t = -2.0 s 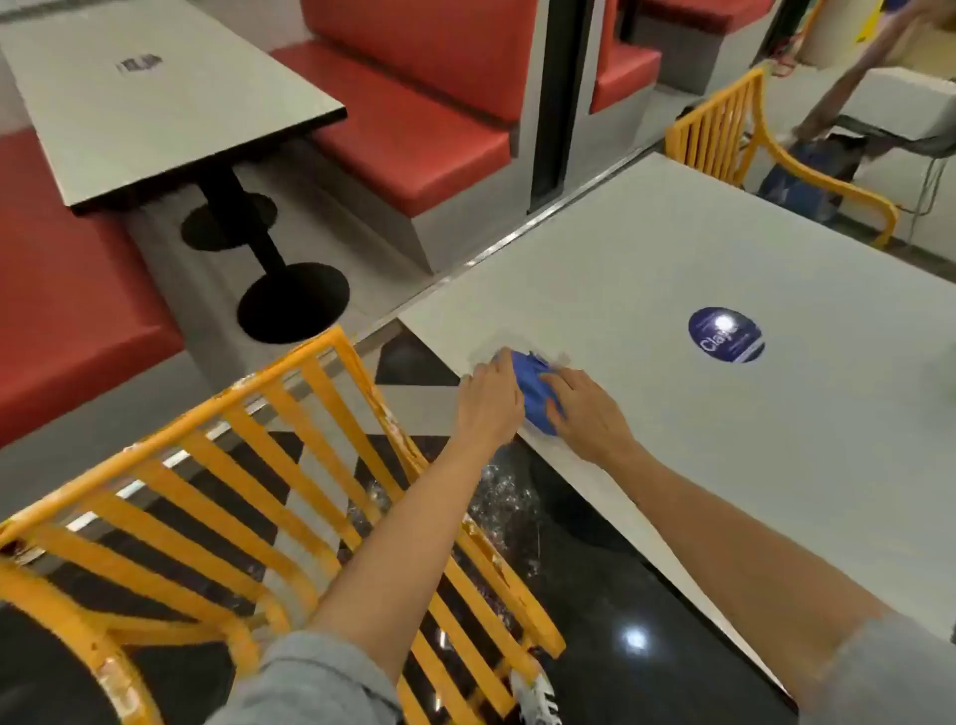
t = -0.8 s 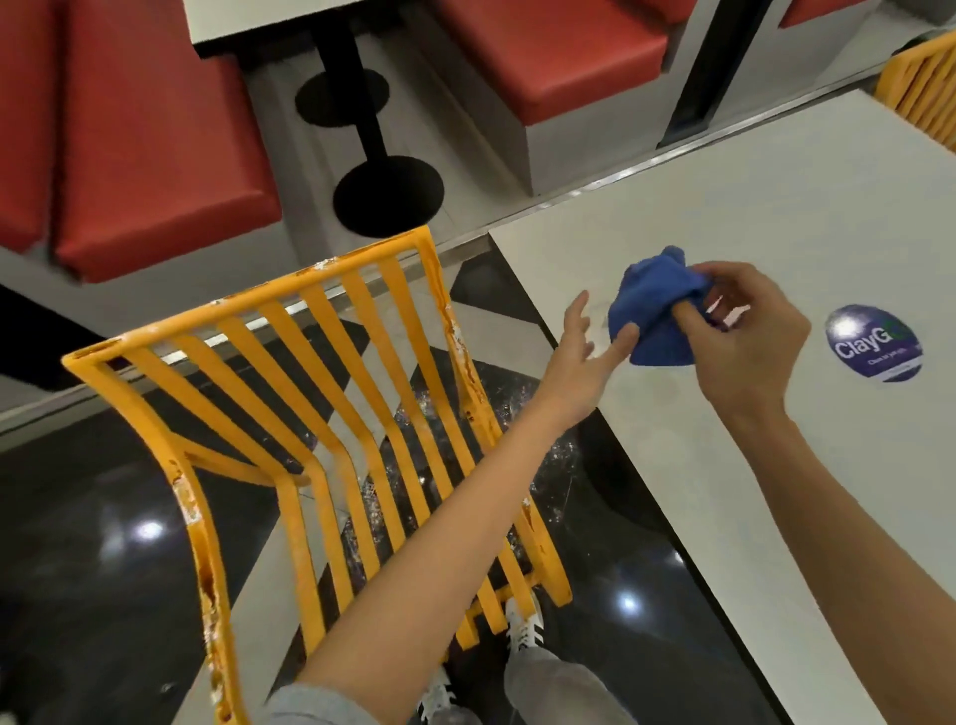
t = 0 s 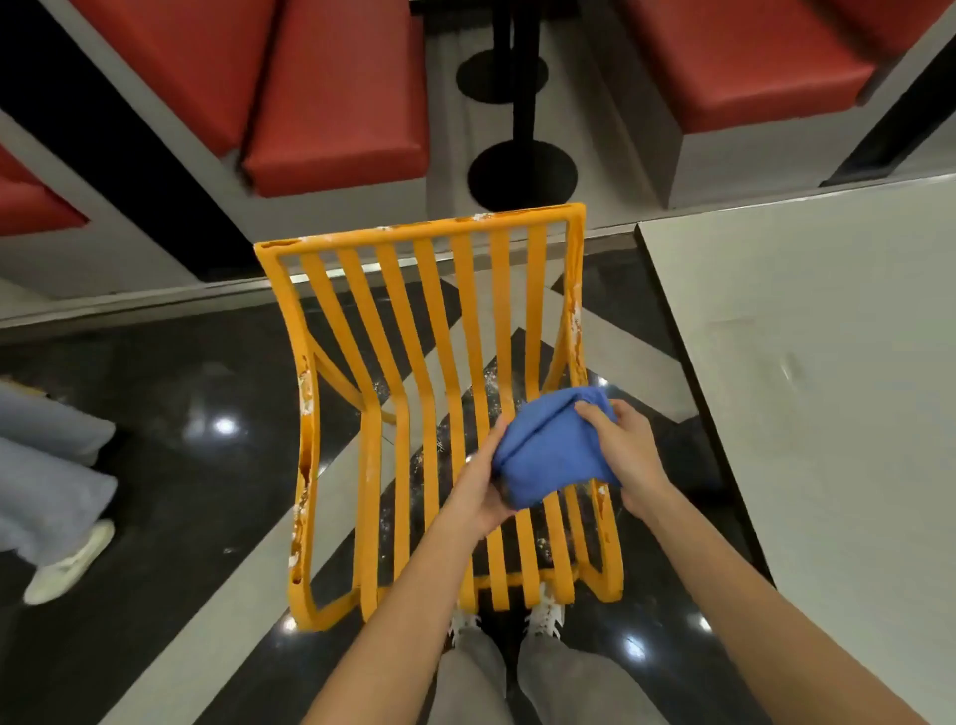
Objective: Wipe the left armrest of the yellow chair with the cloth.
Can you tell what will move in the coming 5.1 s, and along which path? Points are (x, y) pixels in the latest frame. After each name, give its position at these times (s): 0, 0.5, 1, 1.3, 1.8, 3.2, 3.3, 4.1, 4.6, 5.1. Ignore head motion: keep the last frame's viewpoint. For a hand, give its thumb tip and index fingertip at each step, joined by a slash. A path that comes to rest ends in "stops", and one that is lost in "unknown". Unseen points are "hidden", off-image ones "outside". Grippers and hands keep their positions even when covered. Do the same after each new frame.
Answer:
blue cloth: (554, 445) (443, 479) (306, 541) (288, 570) (288, 555) (299, 525) (285, 535) (291, 455) (294, 493) (298, 491)
left hand: (516, 416)/(529, 433) (434, 463)/(443, 458) (259, 520)/(301, 523) (233, 566)/(283, 558) (245, 584)/(299, 572) (243, 590)/(297, 575) stops
right hand: (578, 402)/(580, 403) (441, 464)/(461, 462) (315, 542)/(326, 512) (288, 591)/(294, 557) (288, 574)/(281, 550) (306, 543)/(294, 523) (292, 554)/(279, 537) (298, 469)/(295, 451) (309, 512)/(290, 495) (315, 503)/(296, 489)

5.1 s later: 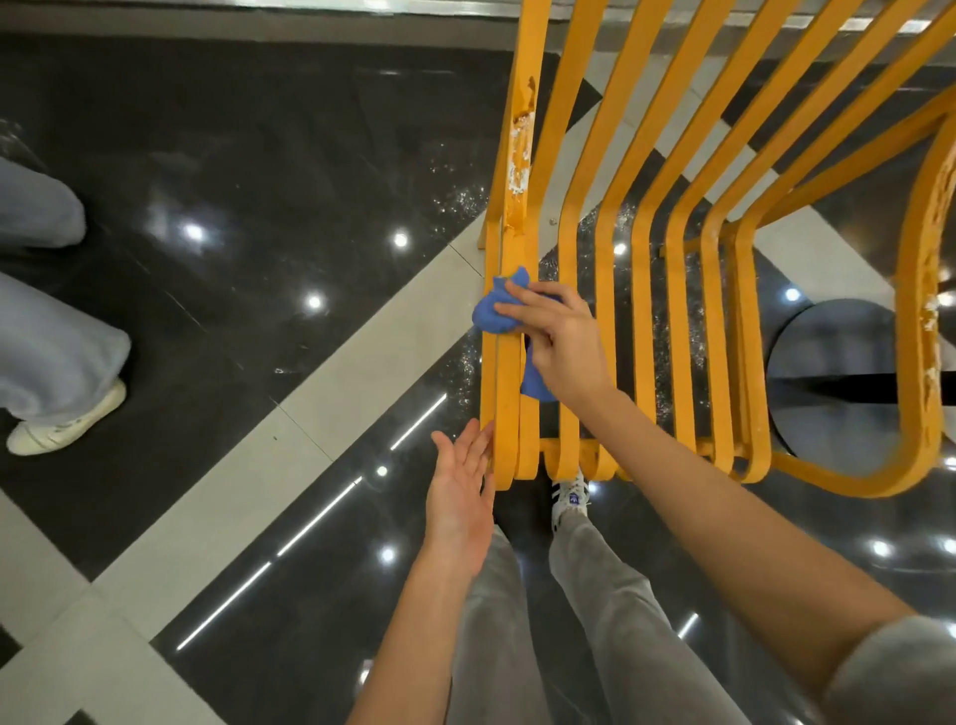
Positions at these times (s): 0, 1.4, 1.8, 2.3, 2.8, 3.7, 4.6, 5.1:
blue cloth: (505, 309) (495, 387) (513, 313) (526, 288) (519, 207) (513, 294) (559, 292) (564, 297)
left hand: (445, 428)/(485, 418) (446, 426)/(479, 424) (465, 346)/(502, 366) (467, 374)/(509, 362) (464, 379)/(495, 370) (472, 382)/(496, 369) (560, 302)/(539, 307) (584, 272)/(561, 270)
right hand: (529, 330)/(503, 305) (510, 419)/(493, 387) (512, 337)/(518, 302) (530, 298)/(535, 272) (526, 217)/(533, 194) (496, 298)/(488, 272) (590, 250)/(579, 245) (596, 278)/(585, 264)

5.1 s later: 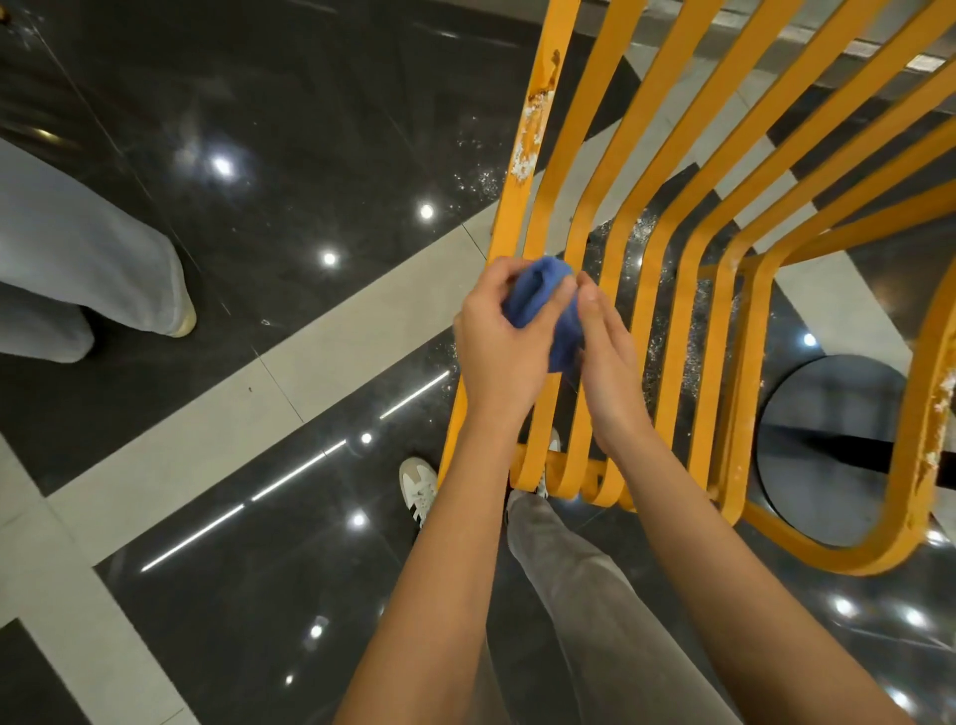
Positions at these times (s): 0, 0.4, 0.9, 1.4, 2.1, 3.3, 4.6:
blue cloth: (544, 302) (485, 335) (549, 357) (562, 273) (490, 325) (521, 336) (432, 413)
left hand: (568, 278)/(544, 272) (467, 374)/(449, 360) (559, 344)/(551, 321) (481, 363)/(463, 335) (462, 420)/(446, 394) (457, 439)/(444, 400) (463, 436)/(398, 416)
right hand: (580, 288)/(577, 269) (457, 327)/(513, 284) (593, 321)/(525, 347) (553, 272)/(562, 249) (516, 343)/(473, 308) (514, 335)/(509, 333) (437, 391)/(413, 403)

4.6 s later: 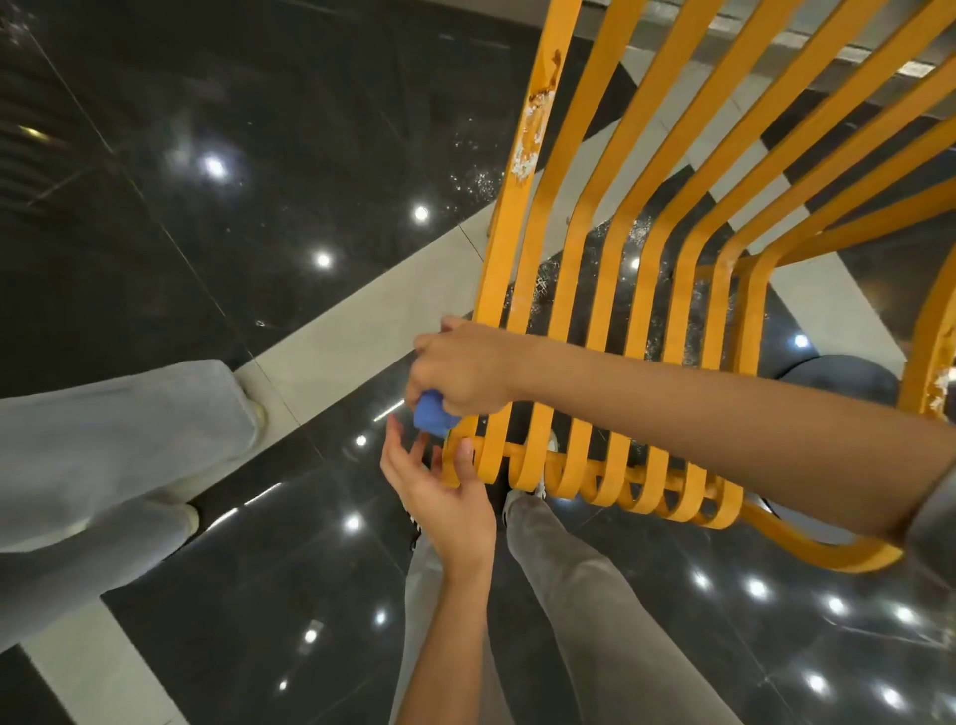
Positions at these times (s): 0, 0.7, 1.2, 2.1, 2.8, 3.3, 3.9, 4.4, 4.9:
blue cloth: (433, 413) (500, 224) (583, 68) (562, 81) (528, 217) (529, 215) (557, 55) (557, 253) (542, 288)
left hand: (464, 436)/(399, 416) (467, 393)/(429, 347) (487, 265)/(479, 241) (485, 293)/(479, 275) (485, 293)/(479, 274) (487, 292)/(474, 267) (486, 293)/(478, 269) (471, 312)/(478, 273) (451, 326)/(464, 295)
right hand: (439, 390)/(413, 402) (520, 256)/(482, 219) (606, 80)/(592, 16) (559, 91)/(541, 76) (554, 235)/(517, 208) (549, 211)/(518, 188) (585, 80)/(555, 33) (567, 255)/(560, 226) (547, 290)/(539, 267)

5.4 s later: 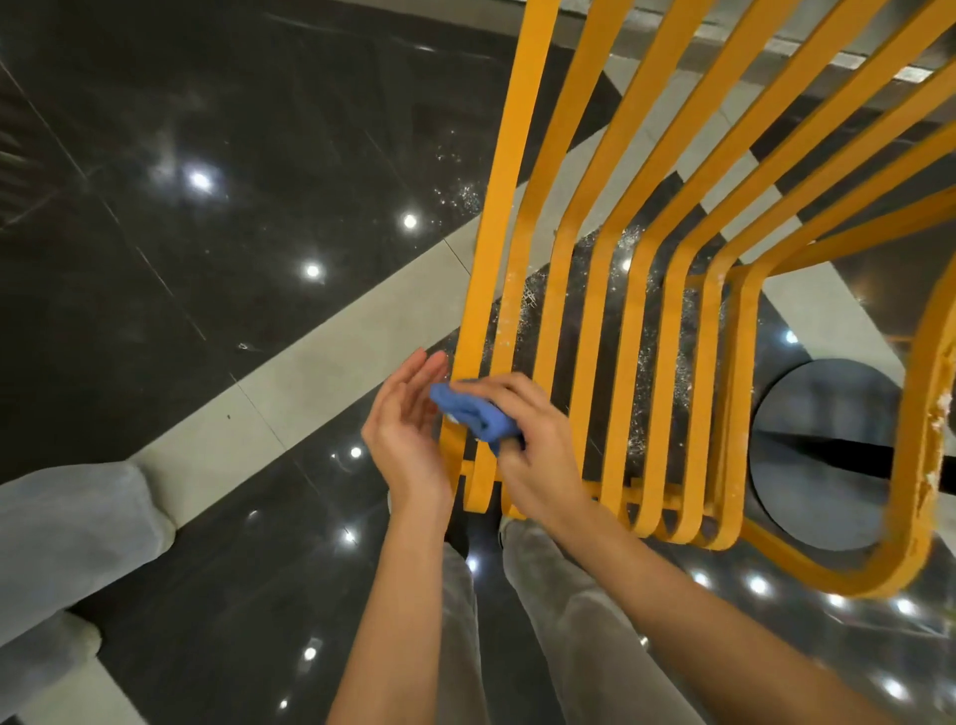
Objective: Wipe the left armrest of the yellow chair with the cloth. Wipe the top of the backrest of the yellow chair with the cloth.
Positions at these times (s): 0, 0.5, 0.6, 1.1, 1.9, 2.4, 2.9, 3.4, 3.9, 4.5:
blue cloth: (475, 413) (470, 340) (458, 388) (531, 311) (518, 332) (554, 149) outside outside (612, 43) (502, 7)
left hand: (408, 386)/(427, 356) (390, 409)/(412, 384) (379, 411)/(402, 386) (429, 352)/(451, 338) (443, 363)/(467, 346) (458, 308)/(485, 302) outside/(524, 28) outside outside/(503, 28) (523, 24)/(514, 18)
right hand: (506, 431)/(461, 386) (504, 358)/(462, 316) (495, 405)/(452, 365) (533, 314)/(538, 289) (514, 319)/(515, 306) (562, 156)/(561, 150) outside outside (618, 30)/(643, 7) (545, 42)/(539, 65)

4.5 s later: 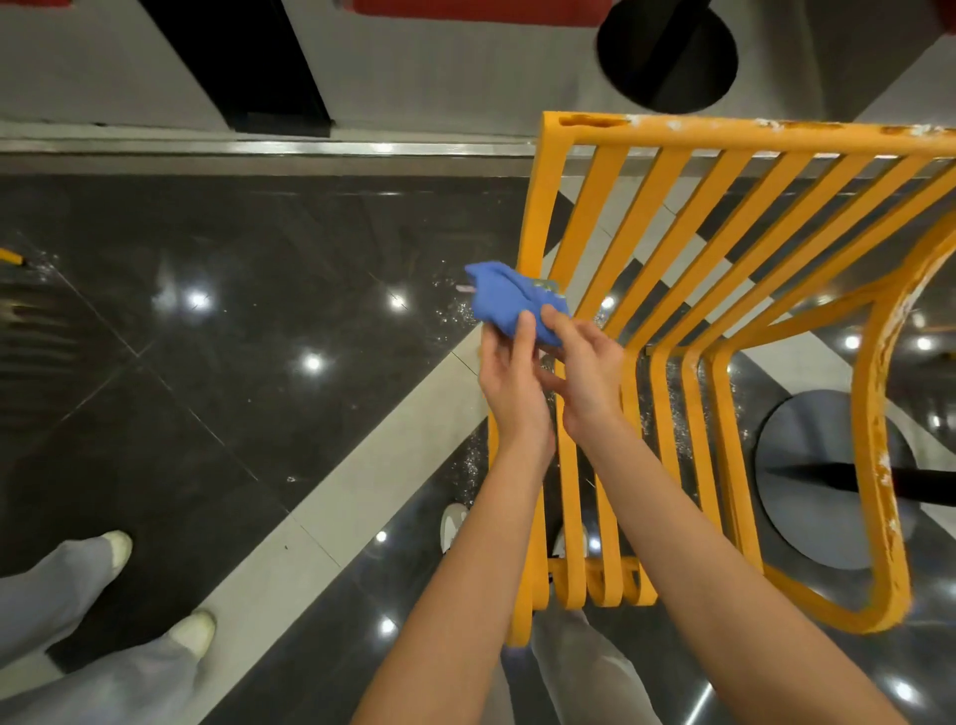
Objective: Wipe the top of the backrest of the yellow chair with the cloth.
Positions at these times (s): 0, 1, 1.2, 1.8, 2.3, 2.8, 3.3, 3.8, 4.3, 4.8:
blue cloth: (512, 300) (528, 144) (506, 281) (502, 363) (495, 473) (495, 512) (499, 485) (477, 511) (562, 395) (650, 197)
left hand: (531, 320)/(519, 301) (526, 170)/(519, 148) (513, 292)/(506, 268) (509, 376)/(507, 349) (505, 484)/(502, 461) (503, 522)/(505, 510) (506, 494)/(501, 471) (470, 519)/(465, 490) (543, 406)/(538, 373) (557, 245)/(548, 224)
right hand: (544, 317)/(540, 322) (522, 390)/(539, 348) (519, 389)/(535, 345) (531, 409)/(533, 393) (529, 407)/(534, 395) (529, 459)/(532, 437) (538, 519)/(529, 480) (562, 514)/(550, 494) (559, 428)/(530, 420) (642, 206)/(666, 170)

